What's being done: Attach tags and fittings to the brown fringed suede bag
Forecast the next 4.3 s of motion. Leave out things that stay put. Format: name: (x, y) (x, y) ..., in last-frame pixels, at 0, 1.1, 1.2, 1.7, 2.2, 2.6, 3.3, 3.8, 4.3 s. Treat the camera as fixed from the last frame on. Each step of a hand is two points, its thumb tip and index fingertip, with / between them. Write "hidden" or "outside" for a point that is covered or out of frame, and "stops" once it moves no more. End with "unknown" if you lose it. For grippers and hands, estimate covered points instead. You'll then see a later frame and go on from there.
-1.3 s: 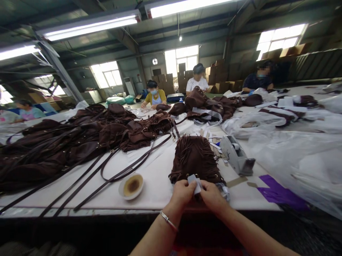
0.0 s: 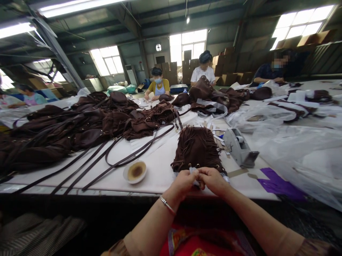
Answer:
left hand: (200, 171)/(201, 180) (195, 169)/(195, 176) (195, 169)/(195, 176) (195, 170)/(195, 177) (193, 170)/(195, 179) (190, 173)/(195, 180) (189, 176)/(191, 173) (190, 173)/(192, 175) (190, 170)/(192, 173)
right hand: (198, 176)/(193, 178) (259, 148)/(257, 151) (256, 147)/(256, 151) (256, 148)/(256, 150) (254, 165)/(256, 170) (195, 172)/(198, 178) (189, 170)/(195, 175) (193, 173)/(196, 175) (192, 171)/(196, 177)

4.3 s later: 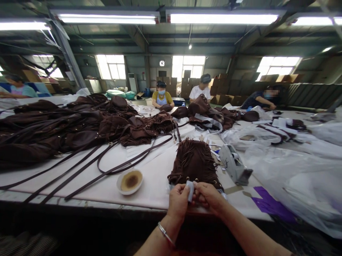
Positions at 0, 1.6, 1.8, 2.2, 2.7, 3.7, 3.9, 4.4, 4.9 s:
right hand: (192, 184)/(196, 191) (250, 173)/(250, 176) (249, 176)/(250, 179) (206, 192)/(208, 199) (190, 196)/(190, 201) (195, 197)/(195, 193) (193, 197)/(196, 203) (198, 197)/(196, 200) (207, 213)/(200, 207)

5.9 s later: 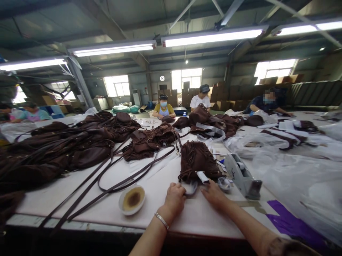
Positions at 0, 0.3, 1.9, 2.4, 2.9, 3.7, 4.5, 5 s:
plastic-wrapped bag strap: (190, 188) (192, 192) (176, 227) (185, 231) outside outside (205, 232) (212, 236)
left hand: (186, 197)/(186, 196) (190, 202)/(192, 200) outside outside outside (179, 246)/(174, 255) (200, 230)/(202, 240) unknown
right hand: (203, 189)/(200, 180) (201, 187)/(192, 180) unknown

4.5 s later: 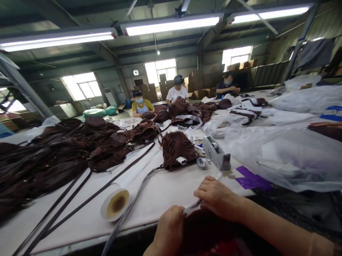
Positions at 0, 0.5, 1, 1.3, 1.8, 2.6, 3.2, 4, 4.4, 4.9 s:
plastic-wrapped bag strap: (188, 211) (194, 213) (194, 214) (201, 214) (177, 234) (118, 227) (116, 230) (116, 230) (119, 224) (123, 218)
right hand: (202, 204)/(199, 200) (201, 208)/(204, 209) (200, 215)/(202, 211) (211, 199)/(214, 204) unknown

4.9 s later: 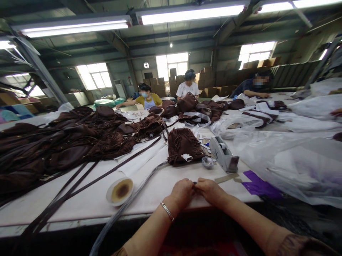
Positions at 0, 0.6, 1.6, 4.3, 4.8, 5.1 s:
plastic-wrapped bag strap: (126, 204) (130, 202) (139, 188) hidden hidden hidden
left hand: (195, 191)/(192, 191) (189, 189)/(191, 190) (188, 187)/(191, 187) unknown
right hand: (196, 188)/(197, 194) (198, 188)/(196, 190) (193, 188)/(190, 192) unknown

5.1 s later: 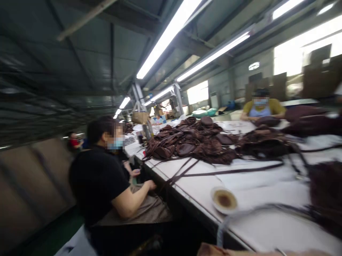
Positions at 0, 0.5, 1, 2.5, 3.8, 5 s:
plastic-wrapped bag strap: hidden (240, 209) (243, 207) (245, 209) (245, 203) (258, 212)

